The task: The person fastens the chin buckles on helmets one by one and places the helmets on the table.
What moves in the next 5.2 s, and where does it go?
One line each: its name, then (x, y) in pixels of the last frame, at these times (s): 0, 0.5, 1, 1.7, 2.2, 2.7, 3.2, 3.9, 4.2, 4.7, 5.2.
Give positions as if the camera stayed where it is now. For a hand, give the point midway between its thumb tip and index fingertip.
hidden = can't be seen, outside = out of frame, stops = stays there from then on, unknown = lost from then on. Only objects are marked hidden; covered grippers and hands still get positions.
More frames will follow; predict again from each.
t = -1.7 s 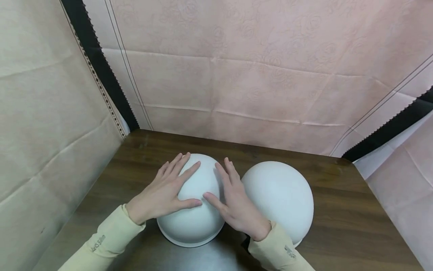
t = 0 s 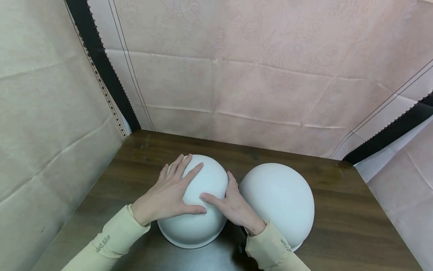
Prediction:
white helmet with chin strap: (192, 201) (189, 202) (189, 202) (189, 201) (189, 201) (189, 198) (185, 195) (184, 195) (182, 195) (178, 193) (174, 193)
right hand: (216, 181) (215, 181) (217, 180) (216, 181) (216, 181) (215, 177) (206, 174) (200, 175) (197, 178) (191, 180) (185, 181)

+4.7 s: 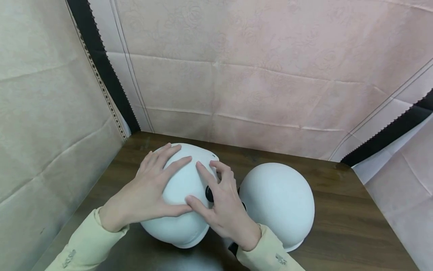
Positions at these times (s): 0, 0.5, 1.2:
white helmet with chin strap: (179, 194) (174, 194) (169, 194)
left hand: (191, 182) (179, 181) (175, 184)
right hand: (191, 181) (185, 182) (177, 185)

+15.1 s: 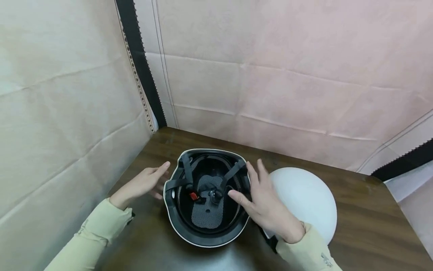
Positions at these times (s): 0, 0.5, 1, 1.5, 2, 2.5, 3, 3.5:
left hand: (170, 171) (172, 174) (175, 169) (178, 161) (181, 163) stops
right hand: (235, 177) (236, 177) (236, 179) (237, 173) (186, 174) (187, 171) (178, 182) unknown

